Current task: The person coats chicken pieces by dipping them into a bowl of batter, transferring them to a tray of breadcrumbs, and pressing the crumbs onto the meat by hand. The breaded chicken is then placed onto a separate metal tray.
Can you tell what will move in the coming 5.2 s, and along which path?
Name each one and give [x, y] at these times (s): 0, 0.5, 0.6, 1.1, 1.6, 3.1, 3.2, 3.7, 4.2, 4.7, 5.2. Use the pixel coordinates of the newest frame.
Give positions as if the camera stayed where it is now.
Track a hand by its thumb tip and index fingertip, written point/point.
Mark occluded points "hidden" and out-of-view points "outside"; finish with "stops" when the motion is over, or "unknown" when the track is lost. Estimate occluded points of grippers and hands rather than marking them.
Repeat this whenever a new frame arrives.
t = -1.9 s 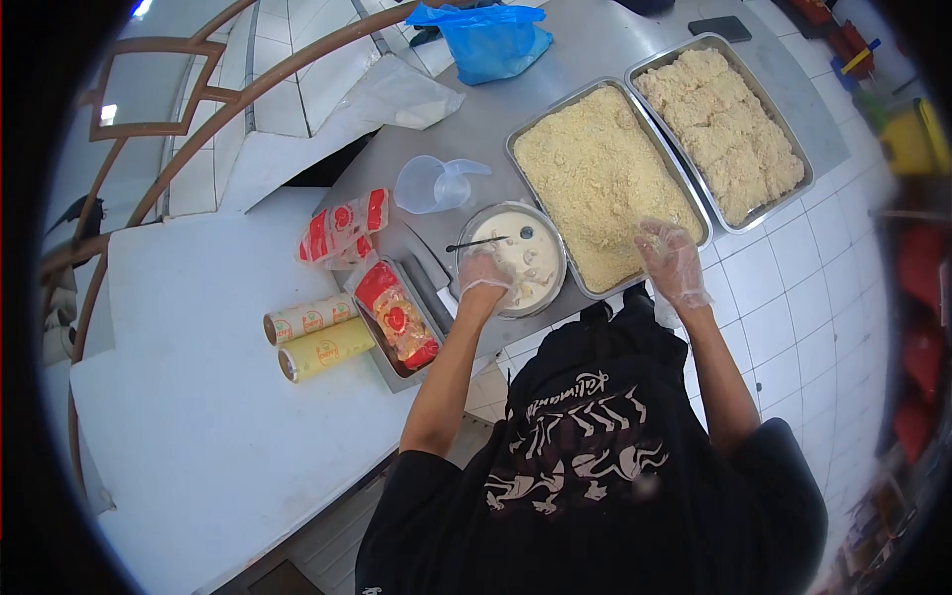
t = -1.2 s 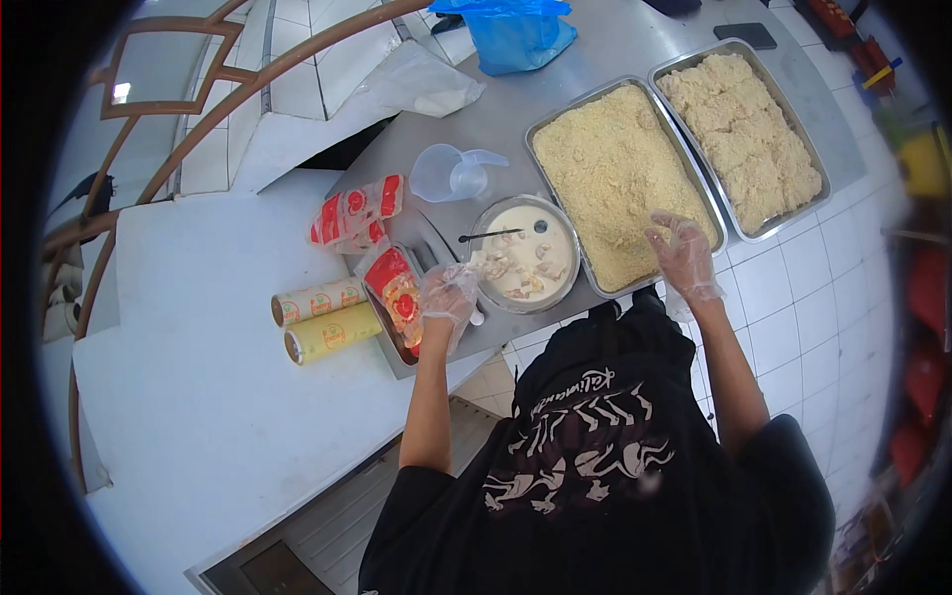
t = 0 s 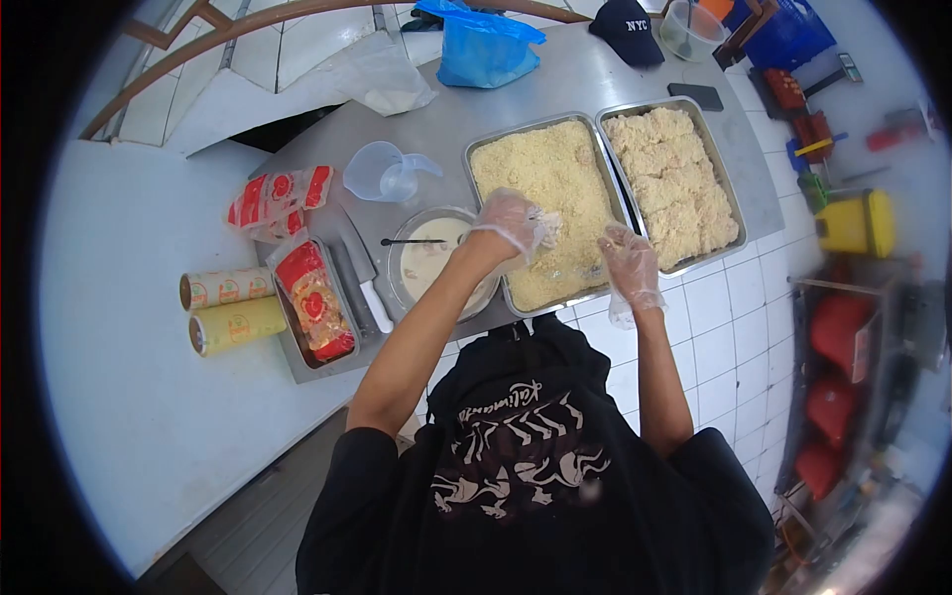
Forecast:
chicken piece: [546, 229] [546, 231] [546, 231] [546, 231] hidden hidden hidden hidden [564, 213] [557, 208] [661, 177]
left hand: [539, 221]/[530, 215] [487, 240]/[479, 225] [462, 258]/[452, 241] [428, 284]/[420, 272] [437, 283]/[432, 271] [436, 266]/[428, 251] [436, 272]/[426, 257] [436, 286]/[426, 269] [436, 282]/[428, 264] [426, 282]/[420, 267] [434, 281]/[429, 264]
right hand: [601, 238]/[610, 225] [575, 224]/[578, 201] [576, 219]/[577, 203] [578, 206]/[570, 191] [575, 239]/[574, 221] [513, 176]/[535, 147] [517, 187]/[542, 158] [550, 189]/[558, 170] [562, 212]/[564, 202] [560, 199]/[576, 185] [682, 181]/[690, 164]

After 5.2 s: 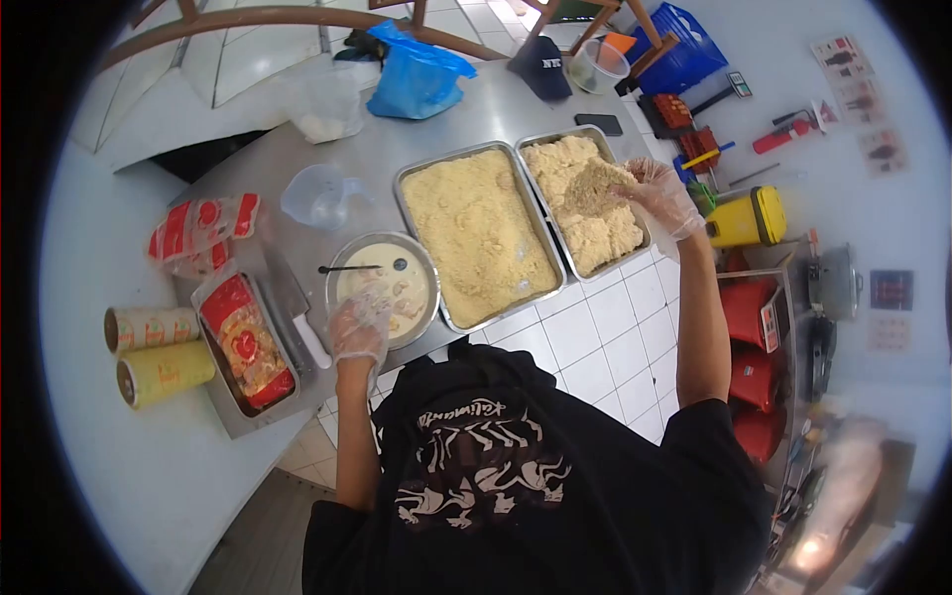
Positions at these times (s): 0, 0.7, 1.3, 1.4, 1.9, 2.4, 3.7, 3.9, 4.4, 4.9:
chicken piece: [593, 187] [600, 248] hidden hidden hidden hidden hidden hidden hidden hidden
chicken piece: hidden hidden hidden hidden hidden [378, 312] [392, 310] [380, 304] [370, 293] [386, 305]
left hand: [383, 303]/[374, 287] [393, 303]/[384, 292] [351, 329]/[343, 313] [360, 319]/[351, 305] [385, 320]/[378, 308] [377, 321]/[374, 305] [399, 308]/[394, 299] [370, 309]/[365, 301] [363, 305]/[358, 300] [374, 312]/[375, 300]
right hand: [610, 190]/[614, 177] [604, 248]/[612, 240] [577, 231]/[609, 222] [577, 231]/[613, 219] [520, 279]/[561, 250] [518, 289]/[555, 266] [529, 274]/[552, 256] [526, 276]/[548, 258] unknown

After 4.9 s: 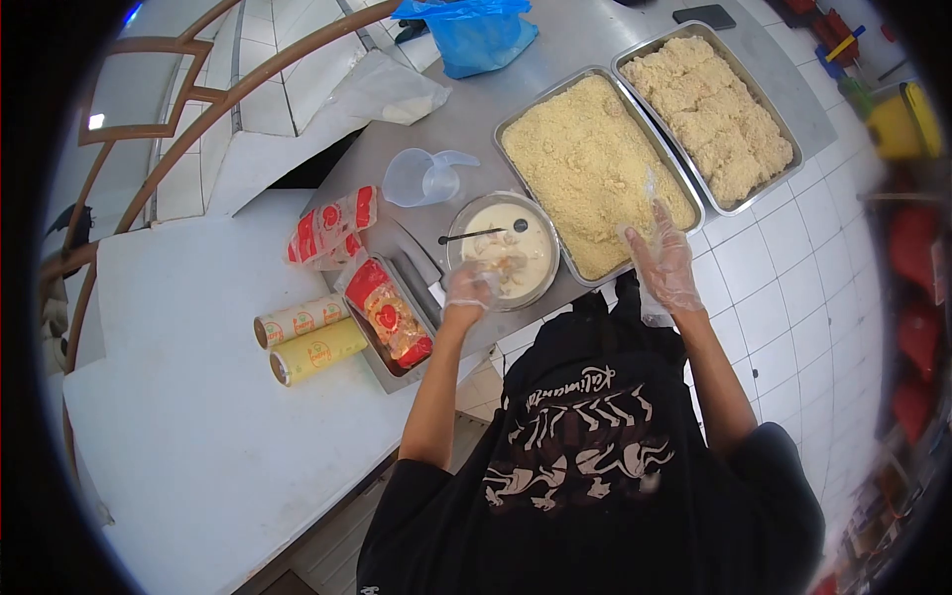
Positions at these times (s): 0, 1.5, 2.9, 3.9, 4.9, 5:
chicken piece: [504, 266] [512, 204] hidden hidden hidden hidden
left hand: [492, 275]/[493, 263] [509, 212]/[502, 211] [493, 264]/[487, 261] [498, 264]/[491, 263] [496, 252]/[489, 245] [493, 254]/[488, 249]
right hand: [628, 228]/[659, 197] [632, 214]/[655, 178] [542, 124]/[529, 129] [544, 144]/[540, 122] [545, 158]/[554, 121] [548, 162]/[557, 125]

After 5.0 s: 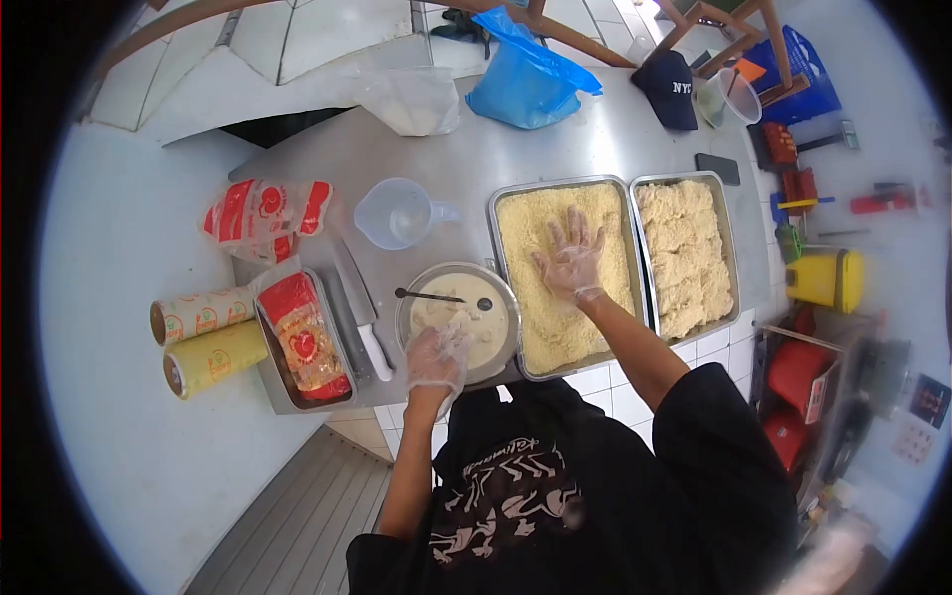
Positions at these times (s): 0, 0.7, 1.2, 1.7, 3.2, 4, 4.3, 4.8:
chicken piece: hidden [568, 254] [572, 273] [637, 273] [710, 307] hidden hidden hidden
left hand: [466, 337]/[458, 328] [465, 341]/[455, 332] [461, 332]/[453, 319] [452, 338]/[445, 329] [444, 350]/[435, 342] [444, 344]/[440, 329] [447, 352]/[443, 341] [460, 347]/[459, 338]
right hand: [534, 250]/[555, 215] [569, 257]/[573, 247] [572, 275]/[586, 269] [640, 281]/[645, 261] [727, 294]/[738, 294] [642, 325]/[664, 312] [625, 350]/[645, 330] [615, 352]/[632, 332]

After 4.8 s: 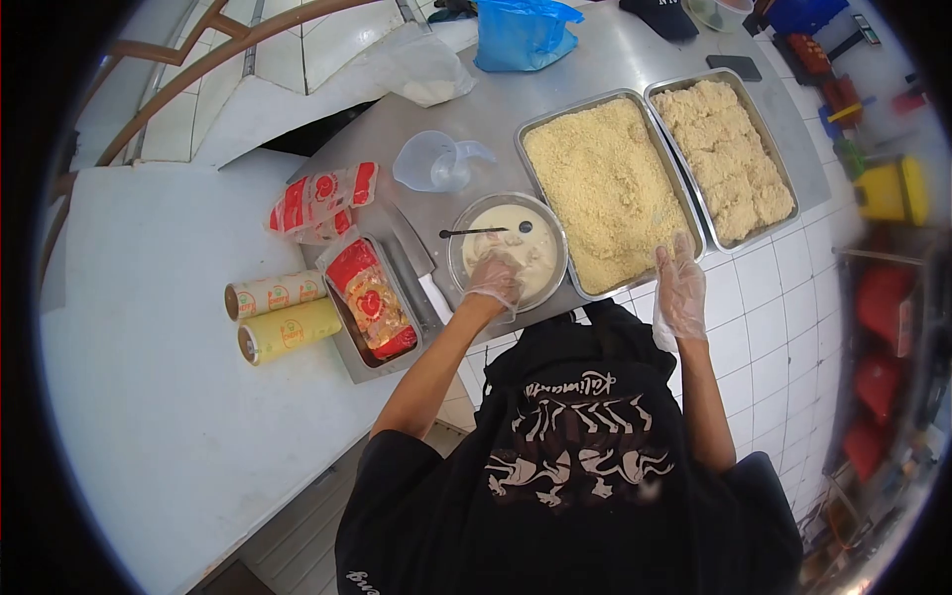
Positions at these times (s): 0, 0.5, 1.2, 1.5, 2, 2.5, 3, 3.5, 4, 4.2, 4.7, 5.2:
chicken piece: hidden hidden [483, 271] [472, 268] [472, 264] [587, 215] [603, 196] [598, 201] [598, 201] hidden hidden hidden
left hand: [515, 278]/[514, 271] [475, 285]/[473, 276] [486, 279]/[489, 266] [477, 278]/[475, 268] [480, 265]/[476, 256] [609, 203]/[590, 200] [574, 185]/[561, 181] [499, 265]/[491, 259] [505, 273]/[498, 267] [508, 274]/[500, 269] stops
right hand: [661, 247]/[680, 230] [661, 238]/[674, 223] [661, 235]/[673, 219] [663, 240]/[672, 224] [657, 234]/[665, 219] [667, 214]/[675, 198] [636, 220]/[649, 196] [637, 177]/[636, 168] [626, 159]/[610, 154] [635, 184]/[627, 173] [633, 229]/[635, 225] [582, 187]/[590, 166]

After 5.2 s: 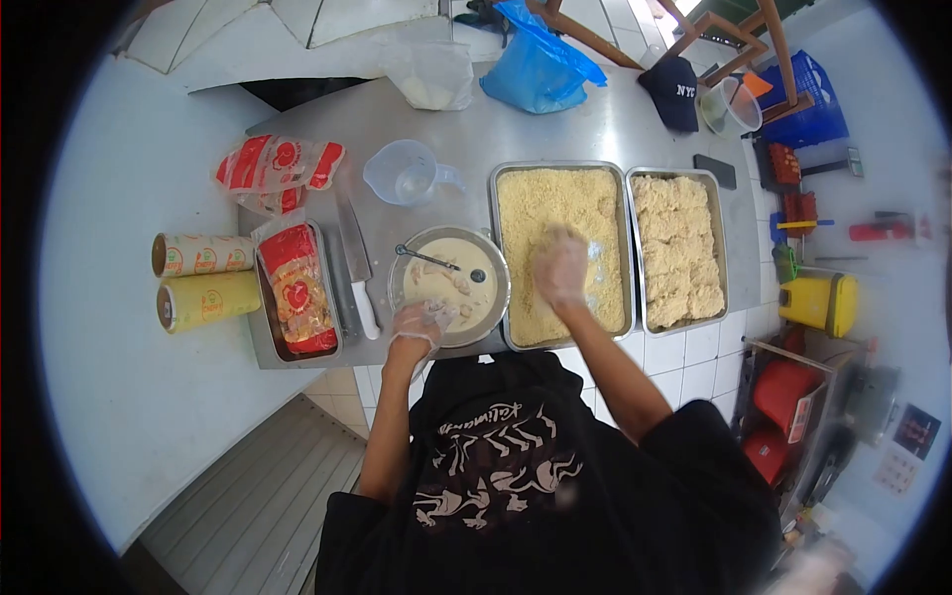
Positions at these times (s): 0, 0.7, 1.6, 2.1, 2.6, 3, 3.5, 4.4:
chicken piece: hidden hidden hidden [563, 241] [550, 253] [565, 264] [592, 247] [712, 273]
left hand: [454, 309]/[442, 299] [455, 307]/[444, 301] [453, 308]/[447, 297] [448, 306]/[440, 295] [450, 310]/[441, 298] [453, 314]/[442, 301] [465, 311]/[455, 294] [473, 312]/[462, 302]
right hand: [540, 244]/[554, 226] [526, 212]/[554, 187] [564, 224]/[580, 209] [561, 230]/[563, 229] [533, 254]/[559, 241] [556, 257]/[577, 239] [590, 244]/[604, 225] [721, 260]/[722, 258]

